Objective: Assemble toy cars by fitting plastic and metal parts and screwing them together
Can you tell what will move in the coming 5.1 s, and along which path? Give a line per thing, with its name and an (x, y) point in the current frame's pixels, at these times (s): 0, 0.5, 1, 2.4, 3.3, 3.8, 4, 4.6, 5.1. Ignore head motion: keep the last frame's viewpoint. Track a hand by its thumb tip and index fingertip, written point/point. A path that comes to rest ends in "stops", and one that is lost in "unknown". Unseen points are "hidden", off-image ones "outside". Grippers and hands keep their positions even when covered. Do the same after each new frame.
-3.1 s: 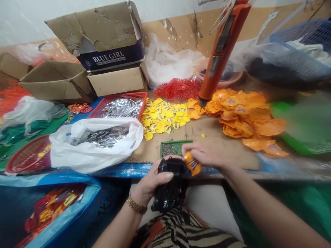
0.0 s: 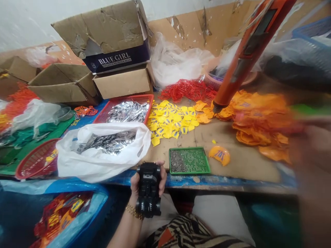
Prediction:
black toy car chassis: (148, 189) (182, 203) (188, 216) (193, 215) (189, 199) (189, 197) (189, 199) stops
red plastic roll cage: hidden (210, 188) (202, 178) (224, 182) (196, 196) stops
left hand: (138, 174)/(163, 164) (183, 198)/(202, 183) (193, 218)/(204, 186) (185, 192)/(198, 177) (188, 196)/(186, 167) (184, 189)/(184, 167) (185, 193)/(183, 168) (187, 197)/(184, 169) (197, 204)/(186, 172)

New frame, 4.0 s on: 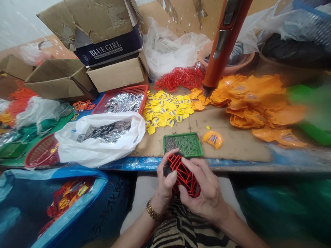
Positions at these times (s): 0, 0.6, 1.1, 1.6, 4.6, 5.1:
black toy car chassis: (179, 177) (179, 177) (177, 178) (174, 178) (172, 186) (173, 186)
red plastic roll cage: (184, 175) (184, 175) (184, 176) (178, 173) (175, 184) (175, 185)
left hand: (174, 172)/(176, 152) (176, 175)/(175, 152) (185, 181)/(177, 155) (177, 177)/(175, 156) (173, 171)/(174, 156) (169, 169)/(177, 154)
right hand: (182, 182)/(183, 159) (183, 183)/(183, 160) (182, 185)/(182, 162) (181, 185)/(177, 163) unknown

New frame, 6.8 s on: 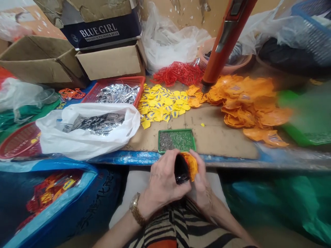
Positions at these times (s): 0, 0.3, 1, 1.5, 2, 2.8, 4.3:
black toy car chassis: (181, 170) (185, 171) (185, 174) (185, 175) stops
left hand: (188, 176)/(183, 153) (188, 177)/(186, 152) (186, 187)/(188, 152) (185, 188)/(188, 157) (186, 187)/(189, 158) (189, 187)/(187, 154) (188, 189)/(188, 154)
right hand: (196, 173)/(191, 151) (199, 174)/(191, 153) (196, 180)/(188, 156) (197, 180)/(191, 157) (199, 181)/(192, 158) (201, 180)/(193, 158) (198, 182)/(192, 159)

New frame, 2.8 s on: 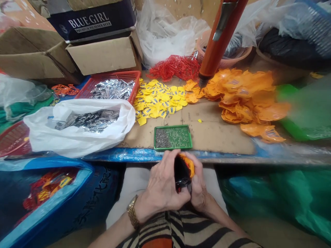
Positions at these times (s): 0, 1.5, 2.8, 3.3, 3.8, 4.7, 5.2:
black toy car chassis: (182, 173) (182, 174) (172, 173) (173, 187) (174, 192) (167, 192) (166, 197)
orange plastic car hood with sticker: (188, 164) (188, 167) (179, 165) (179, 176) (180, 182) (176, 181) (174, 186)
left hand: (184, 183)/(182, 151) (183, 185)/(183, 150) (180, 175)/(174, 156) (180, 190)/(173, 167) (180, 193)/(174, 172) (174, 205)/(176, 182) (170, 202)/(171, 184)
right hand: (196, 177)/(188, 154) (193, 179)/(187, 156) (179, 175)/(175, 157) (179, 183)/(180, 181) (182, 191)/(183, 186) (181, 193)/(179, 187) (179, 195)/(178, 190)

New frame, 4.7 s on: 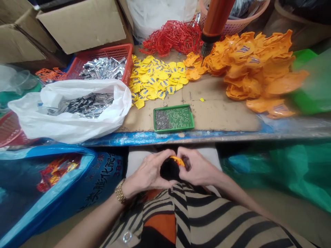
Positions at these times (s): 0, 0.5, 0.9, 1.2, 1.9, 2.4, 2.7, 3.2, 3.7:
black toy car chassis: (169, 170) (169, 175) (168, 174) (169, 174) (169, 171) (162, 163) (165, 163) (160, 172) (159, 174)
orange plastic car hood with sticker: (177, 161) (176, 165) (175, 164) (175, 162) (176, 163) (171, 156) (172, 153) (170, 155) (170, 156)
left hand: (177, 181)/(177, 161) (173, 178)/(173, 163) (173, 180)/(173, 163) (173, 182)/(174, 160) (171, 180)/(172, 159) (169, 171)/(169, 152) (173, 169)/(171, 153) (169, 156)/(169, 154) (168, 155)/(167, 156)
right hand: (182, 170)/(181, 165) (181, 173)/(180, 168) (179, 172)/(179, 169) (179, 170)/(179, 166) (175, 168)/(178, 163) (177, 157)/(177, 156) (175, 166)/(173, 158) (173, 169)/(170, 161) (172, 170)/(170, 162)

